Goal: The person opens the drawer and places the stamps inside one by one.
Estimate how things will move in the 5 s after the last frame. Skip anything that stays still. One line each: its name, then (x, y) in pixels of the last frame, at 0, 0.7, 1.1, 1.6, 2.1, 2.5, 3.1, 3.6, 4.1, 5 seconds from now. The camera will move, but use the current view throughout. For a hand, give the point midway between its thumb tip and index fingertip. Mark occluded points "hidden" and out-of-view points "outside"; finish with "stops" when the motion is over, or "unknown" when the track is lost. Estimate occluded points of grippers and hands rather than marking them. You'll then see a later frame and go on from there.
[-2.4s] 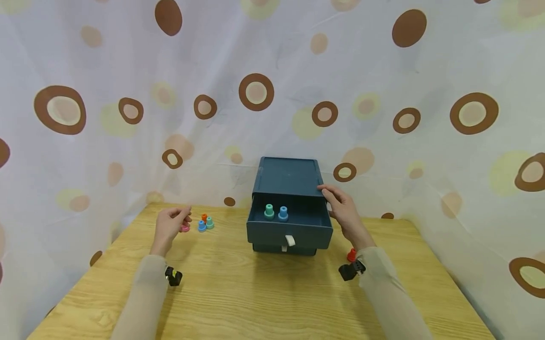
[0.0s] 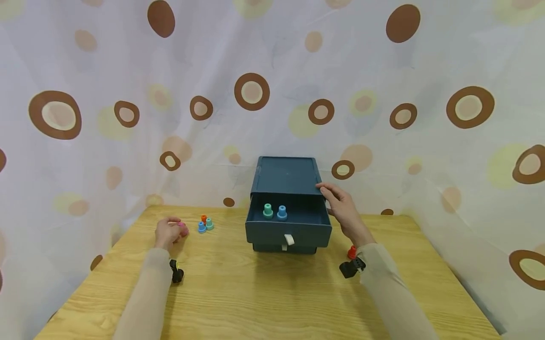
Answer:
pink stamp: (183, 230) (188, 220) (193, 212) (201, 206) (209, 206) (219, 202) (230, 200) (238, 197) (248, 194) (267, 194)
left hand: (194, 222) (198, 212) (203, 206) (213, 200) (219, 198) (227, 195) (239, 192) (246, 190) (256, 187) (276, 187)

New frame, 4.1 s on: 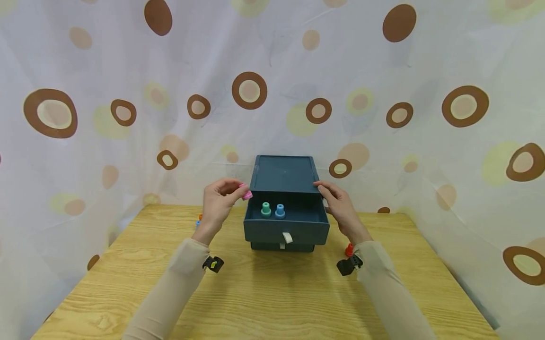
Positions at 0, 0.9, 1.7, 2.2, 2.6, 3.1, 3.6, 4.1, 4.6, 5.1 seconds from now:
pink stamp: (246, 193) (264, 193) (284, 205) (294, 211) stops
left hand: (254, 186) (274, 186) (296, 200) (305, 204) (307, 203) (308, 201) (305, 195) (298, 195) (295, 209) (295, 223)

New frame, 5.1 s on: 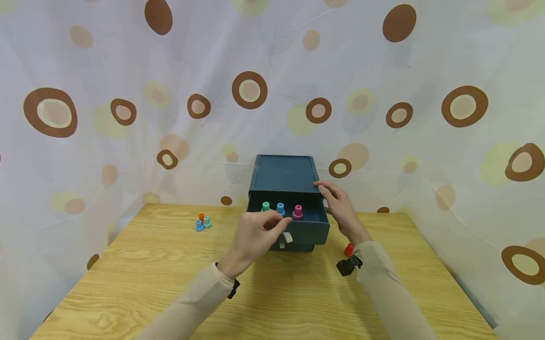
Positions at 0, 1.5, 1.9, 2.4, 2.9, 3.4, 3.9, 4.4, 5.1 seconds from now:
dark blue drawer with white tab: (290, 228) (287, 215) (287, 208) (286, 201) stops
left hand: (294, 222) (297, 225) (296, 217) (295, 210) (295, 207) (298, 207) (290, 213) (293, 225) (291, 231)

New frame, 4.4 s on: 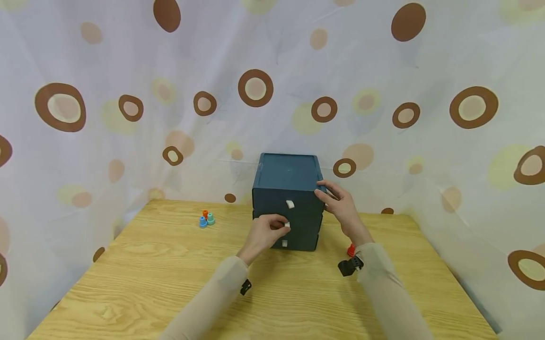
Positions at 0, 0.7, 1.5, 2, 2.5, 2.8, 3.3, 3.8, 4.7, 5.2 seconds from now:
dark blue drawer with white tab: (290, 223) (289, 227) (288, 233) (288, 236) (288, 240) stops
left hand: (296, 224) (295, 229) (294, 243) (293, 249) (294, 253) (294, 255) (294, 257) (293, 256) (261, 229) (247, 218)

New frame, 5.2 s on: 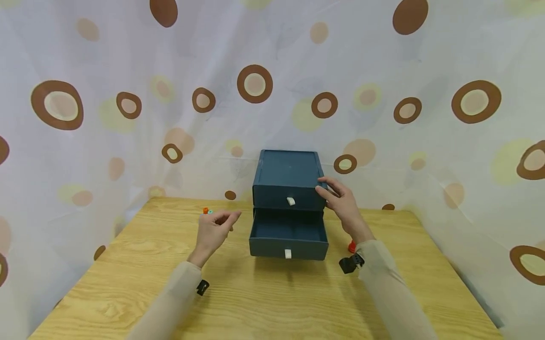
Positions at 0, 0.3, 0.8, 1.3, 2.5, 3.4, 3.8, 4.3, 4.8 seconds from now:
blue stamp: (203, 221) (203, 221) (203, 221) (203, 221) (204, 222) (205, 220) (210, 212) (218, 211) (228, 206)
left hand: (247, 216) (237, 208) (223, 205) (212, 208) (214, 218) (216, 213) (220, 206) (228, 204) (236, 200)

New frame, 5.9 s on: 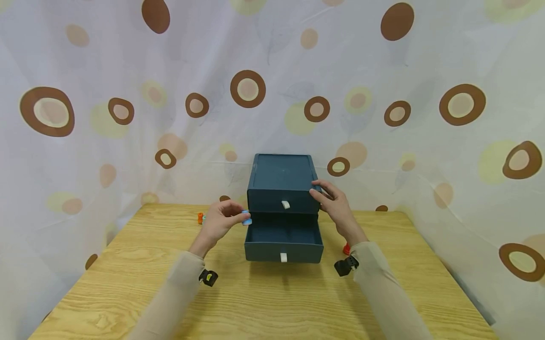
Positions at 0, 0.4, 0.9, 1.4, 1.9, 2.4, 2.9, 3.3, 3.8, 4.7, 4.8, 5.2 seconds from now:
blue stamp: (247, 218) (255, 218) (265, 222) (279, 226) (289, 230) (293, 229) stops
left hand: (255, 212) (263, 213) (275, 216) (289, 220) (299, 223) (303, 223) (302, 223) (298, 222) (292, 217) (259, 203) (256, 204) (245, 208)

